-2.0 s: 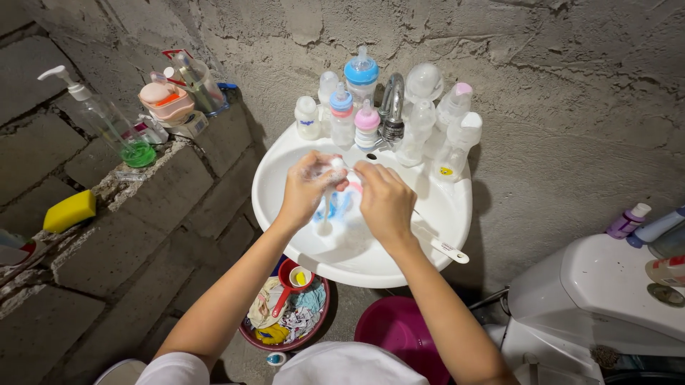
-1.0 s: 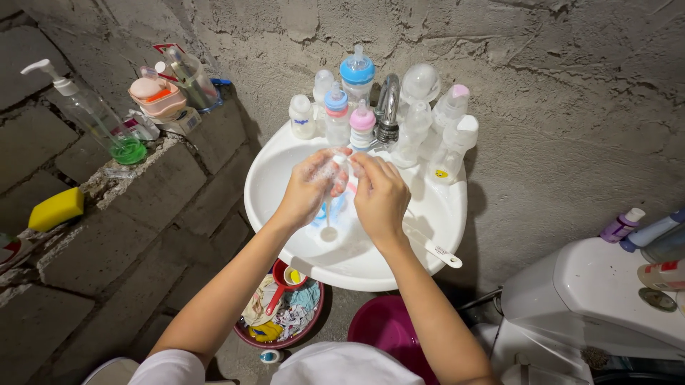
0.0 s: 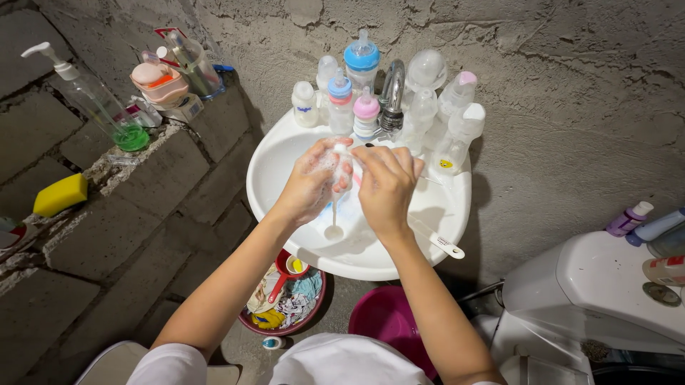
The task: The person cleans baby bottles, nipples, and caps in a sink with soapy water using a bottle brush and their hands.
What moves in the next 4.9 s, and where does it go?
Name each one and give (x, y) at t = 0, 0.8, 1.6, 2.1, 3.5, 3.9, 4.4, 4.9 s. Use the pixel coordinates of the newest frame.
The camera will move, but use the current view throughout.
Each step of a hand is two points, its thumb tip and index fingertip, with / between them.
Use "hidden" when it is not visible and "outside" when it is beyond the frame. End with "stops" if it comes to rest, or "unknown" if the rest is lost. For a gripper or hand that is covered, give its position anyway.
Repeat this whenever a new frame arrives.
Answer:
clear bottle nipple with weighted straw: (338, 156) (335, 166) (338, 168) (336, 171) (342, 181) (344, 169) (351, 169) (350, 176)
thin wire straw brush: (375, 161) (374, 166) (376, 179) (384, 182) (387, 166) (372, 154) (366, 154) (365, 182)
left hand: (337, 175)/(348, 143) (337, 170)/(342, 152) (343, 172)/(349, 156) (341, 166)/(351, 162) (347, 183)/(355, 174) (345, 173)/(355, 165) (353, 174)/(364, 166) (358, 172)/(342, 141)
right hand: (367, 167)/(354, 154) (368, 168)/(358, 159) (370, 179)/(358, 169) (375, 182)/(362, 172) (375, 174)/(359, 169) (379, 151)/(372, 156) (373, 143)/(366, 145) (373, 170)/(357, 170)

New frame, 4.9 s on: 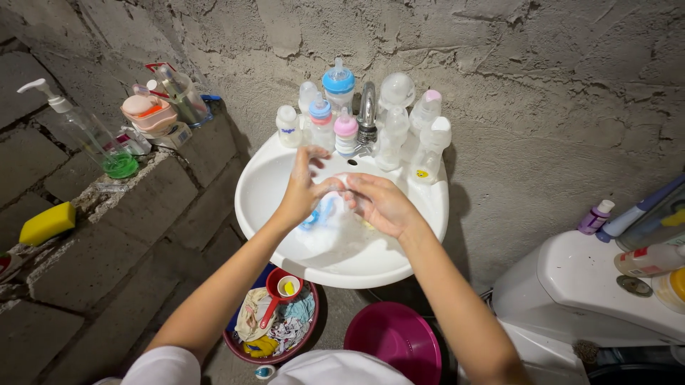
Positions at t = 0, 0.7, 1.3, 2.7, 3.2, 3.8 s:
clear bottle nipple with weighted straw: (331, 188) (323, 169) (345, 187) (333, 194) (332, 193) (322, 193)
thin wire straw brush: (345, 192) (325, 224) (366, 183) (375, 194) (387, 191) (374, 200)
left hand: (338, 184)/(321, 157) (316, 153)/(327, 153) (343, 169)/(358, 183) (338, 206)/(342, 189) (335, 207)/(342, 191) (325, 206)/(331, 189)
right hand: (351, 181)/(337, 182) (335, 256)/(320, 248) (354, 182)/(355, 179) (351, 197)/(345, 197) (357, 192)/(346, 187) (338, 201)/(332, 198)

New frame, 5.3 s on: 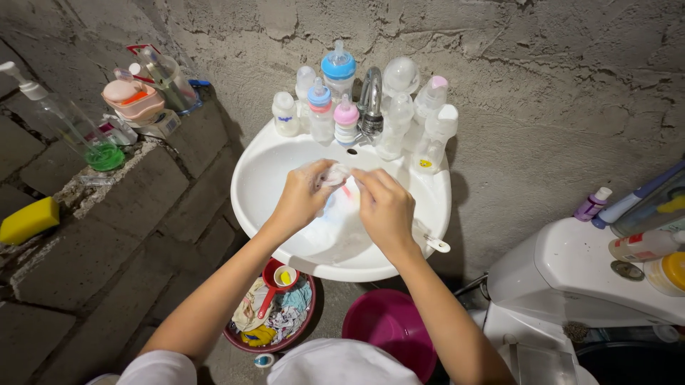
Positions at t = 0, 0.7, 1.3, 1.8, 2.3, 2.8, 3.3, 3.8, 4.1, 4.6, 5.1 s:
clear bottle nipple with weighted straw: (335, 176) (327, 182) (315, 148) (304, 160) (286, 193) (258, 207) stops
clear bottle nipple with weighted straw: hidden hidden hidden hidden hidden hidden (336, 218) (323, 211) (313, 207) (331, 195) (330, 195)
thin wire straw brush: (377, 195) (361, 201) (327, 188) (342, 206) (340, 216) (353, 177) (372, 178) (369, 211) (384, 228) (366, 199) (369, 198)
left hand: (339, 186)/(335, 172) (326, 176)/(330, 178) (325, 141)/(312, 135) (313, 160)/(308, 157) (296, 198)/(295, 192) (320, 195)/(323, 181) (340, 222)/(344, 220) (323, 207)/(332, 206) (314, 202)/(316, 200) (319, 189)/(332, 181) (325, 195)/(335, 180)
right hand: (364, 185)/(355, 172) (371, 207)/(363, 201) (333, 206)/(323, 211) (348, 212)/(341, 203) (337, 229)/(328, 213) (343, 187)/(336, 186) (361, 164)/(351, 167) (362, 205)/(363, 210) (371, 224)/(369, 226) (348, 193)/(345, 186) (358, 194)/(350, 184)

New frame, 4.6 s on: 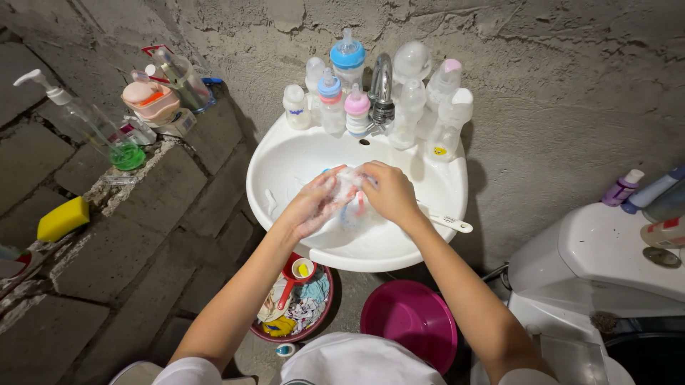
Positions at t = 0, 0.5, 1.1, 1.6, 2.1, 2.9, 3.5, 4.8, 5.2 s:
clear bottle nipple with weighted straw: (344, 184) (342, 184) (331, 176) (330, 174) (329, 169) (332, 179) (335, 183) (340, 168) (346, 169)
left hand: (331, 178)/(345, 170) (338, 184)/(347, 169) (335, 182)/(340, 165) (335, 182)/(340, 166) (336, 174)/(339, 156) (338, 184)/(343, 168) (334, 180)/(344, 170) (340, 170)/(341, 162) (345, 170)/(348, 159)
right hand: (360, 182)/(358, 175) (371, 182)/(362, 173) (357, 179)/(356, 179) (355, 184)/(349, 180) (357, 180)/(350, 176) (357, 184)/(349, 182) (372, 176)/(364, 167) (362, 178)/(347, 157) (369, 178)/(354, 161)

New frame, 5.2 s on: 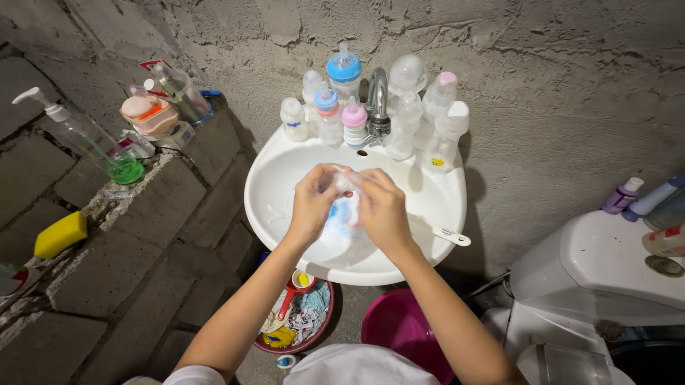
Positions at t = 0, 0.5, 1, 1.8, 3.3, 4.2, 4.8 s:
thin wire straw brush: (374, 194) (373, 200) (374, 204) (385, 206) (389, 191) (391, 183) (395, 177)
right hand: (365, 191)/(349, 174) (367, 200)/(355, 187) (358, 195)/(348, 181) (367, 200)/(352, 180) (367, 180)/(356, 168) (366, 185)/(357, 175) (370, 174)/(358, 162)

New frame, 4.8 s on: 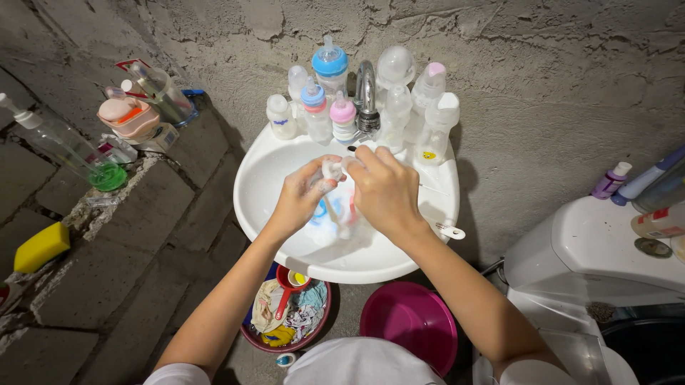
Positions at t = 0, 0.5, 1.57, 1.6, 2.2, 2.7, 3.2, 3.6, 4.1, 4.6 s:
clear bottle nipple with weighted straw: (332, 171) (332, 171) (325, 175) (326, 175) (334, 184) (308, 180) (322, 184) (346, 199) (334, 196) (329, 187)
thin wire straw brush: (385, 179) (377, 172) (349, 155) (349, 155) (351, 169) (341, 195) (323, 228) (367, 193) (425, 151) (362, 191)
left hand: (334, 182)/(338, 161) (338, 182)/(338, 162) (328, 176)/(334, 179) (327, 176)/(333, 179) (332, 191)/(340, 188) (310, 166)/(314, 171) (316, 158)/(330, 163) (343, 183)/(351, 200) (337, 198)/(344, 189) (330, 190)/(335, 178)
right hand: (359, 176)/(347, 165) (354, 180)/(347, 170) (373, 148)/(369, 146) (376, 143)/(372, 142) (350, 166)/(342, 170) (346, 205)/(334, 191) (331, 258)/(320, 248) (366, 201)/(361, 189) (443, 140)/(440, 139) (350, 185)/(345, 180)

